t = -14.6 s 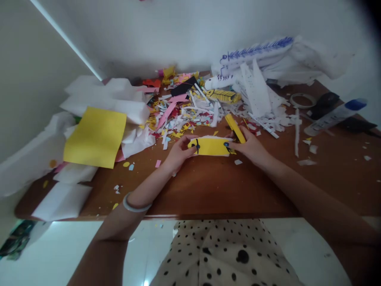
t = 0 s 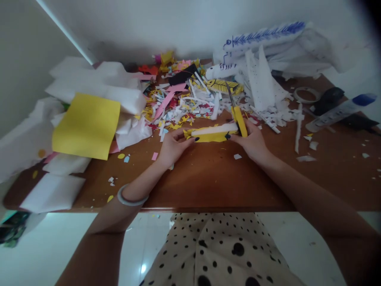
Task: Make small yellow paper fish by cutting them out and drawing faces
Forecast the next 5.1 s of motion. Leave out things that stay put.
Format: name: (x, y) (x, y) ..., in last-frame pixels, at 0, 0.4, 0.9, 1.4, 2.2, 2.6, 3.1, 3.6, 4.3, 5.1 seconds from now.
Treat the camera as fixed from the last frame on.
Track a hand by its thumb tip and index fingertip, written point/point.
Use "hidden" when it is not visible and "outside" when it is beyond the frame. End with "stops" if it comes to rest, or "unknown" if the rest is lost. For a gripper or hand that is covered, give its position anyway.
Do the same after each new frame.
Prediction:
yellow paper fish with white foam backing: (211, 133) (245, 102) (213, 123) (247, 98) (246, 101) (238, 110) (221, 133) stops
yellow utility knife: (238, 118) (280, 97) (249, 113) (284, 100) (286, 99) (275, 101) (237, 123) (239, 131) stops
small white paper scrap: (238, 156) (238, 156) (238, 156) (238, 156) (221, 150) (212, 146) (206, 135) (216, 146) (216, 144) (210, 152)
left hand: (199, 139)/(195, 132) (151, 111)/(190, 111) (167, 119)/(202, 122) (189, 148)/(189, 110) (236, 161)/(235, 165) (214, 140)/(218, 136) (182, 124)/(206, 122) (189, 130)/(217, 133) (188, 134)/(218, 128) (189, 134)/(221, 128)
right hand: (227, 134)/(229, 124) (256, 114)/(265, 114) (227, 133)/(236, 129) (257, 112)/(269, 114) (257, 112)/(269, 115) (250, 117)/(260, 114) (235, 131)/(236, 121) (220, 143)/(215, 145) (222, 143)/(216, 142) (216, 150)/(209, 152)

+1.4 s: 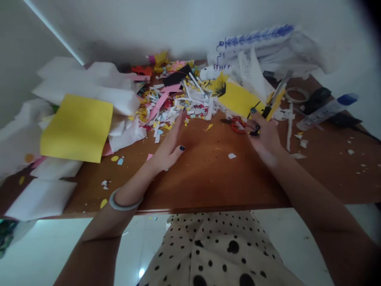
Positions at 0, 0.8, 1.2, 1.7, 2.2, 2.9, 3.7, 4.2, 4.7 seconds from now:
yellow paper fish with white foam backing: (239, 98) (239, 102) (231, 111) (215, 133) stops
yellow utility knife: (275, 100) (276, 100) (266, 101) (231, 123) (233, 131) stops
small white paper scrap: (232, 156) (215, 150) (206, 147) (200, 135) (210, 147) (209, 144) (204, 152) (202, 165) (282, 112)
left hand: (183, 149)/(182, 111) (231, 160)/(230, 164) (208, 140)/(212, 136) (176, 125)/(200, 123) (183, 131)/(211, 134) (181, 135)/(212, 129) (182, 135)/(214, 129) (181, 134)/(212, 126) (176, 124)/(175, 114)
right hand: (249, 112)/(261, 114) (249, 112)/(261, 114) (243, 117)/(253, 114) (229, 131)/(230, 121) (214, 143)/(210, 145) (216, 143)/(210, 143) (210, 150)/(203, 152) (207, 161)/(202, 164) (285, 115)/(282, 113)

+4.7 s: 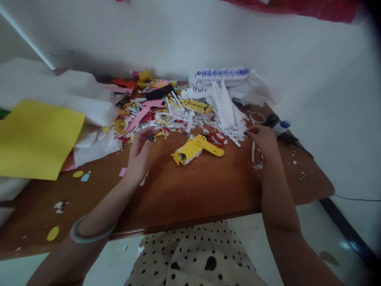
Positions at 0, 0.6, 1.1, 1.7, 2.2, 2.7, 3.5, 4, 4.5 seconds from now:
yellow paper fish with white foam backing: (189, 150) (189, 150) (194, 149) (189, 140) (190, 149) (190, 149) (191, 152) (191, 153) (190, 144)
yellow utility knife: (210, 146) (210, 146) (207, 141) (219, 135) (215, 135) (214, 137) (212, 139) (212, 141) (215, 137)
left hand: (154, 139)/(154, 130) (165, 148)/(166, 140) (189, 168)/(188, 154) (176, 151)/(177, 140) (180, 152)/(176, 145) (182, 153)/(177, 147) (181, 152)/(177, 149) (182, 154)/(179, 148) (176, 155)/(173, 146)
right hand: (249, 134)/(246, 133) (212, 142)/(214, 134) (208, 146)/(207, 140) (219, 130)/(213, 136) (207, 143)/(209, 136) (206, 146)/(208, 138) (203, 148)/(207, 140) (204, 147)/(207, 142) (207, 142)/(210, 138)

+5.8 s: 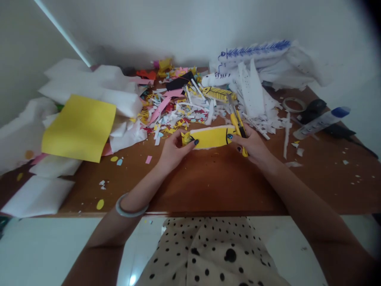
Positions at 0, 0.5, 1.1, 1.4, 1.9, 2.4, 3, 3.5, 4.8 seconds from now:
yellow paper fish with white foam backing: (209, 137) (208, 136) (205, 135) (204, 134) (210, 137) (205, 140) (200, 144) (200, 143) (201, 147)
yellow utility knife: (238, 127) (237, 126) (235, 137) (236, 133) (236, 136) (235, 138) (226, 139) (230, 142) (224, 142)
left hand: (196, 143)/(188, 140) (196, 142)/(187, 134) (192, 137)/(184, 131) (190, 136)/(182, 131) (205, 160)/(205, 145) (195, 149)/(197, 141) (194, 151)/(196, 141) (193, 147)/(194, 141) (196, 151)/(194, 147)
right hand: (227, 137)/(230, 127) (227, 137)/(229, 126) (227, 134)/(227, 133) (231, 131)/(230, 129) (228, 137)/(230, 133) (233, 129)/(228, 131) (228, 133)/(221, 133) (234, 145)/(224, 137) (232, 142)/(222, 138)

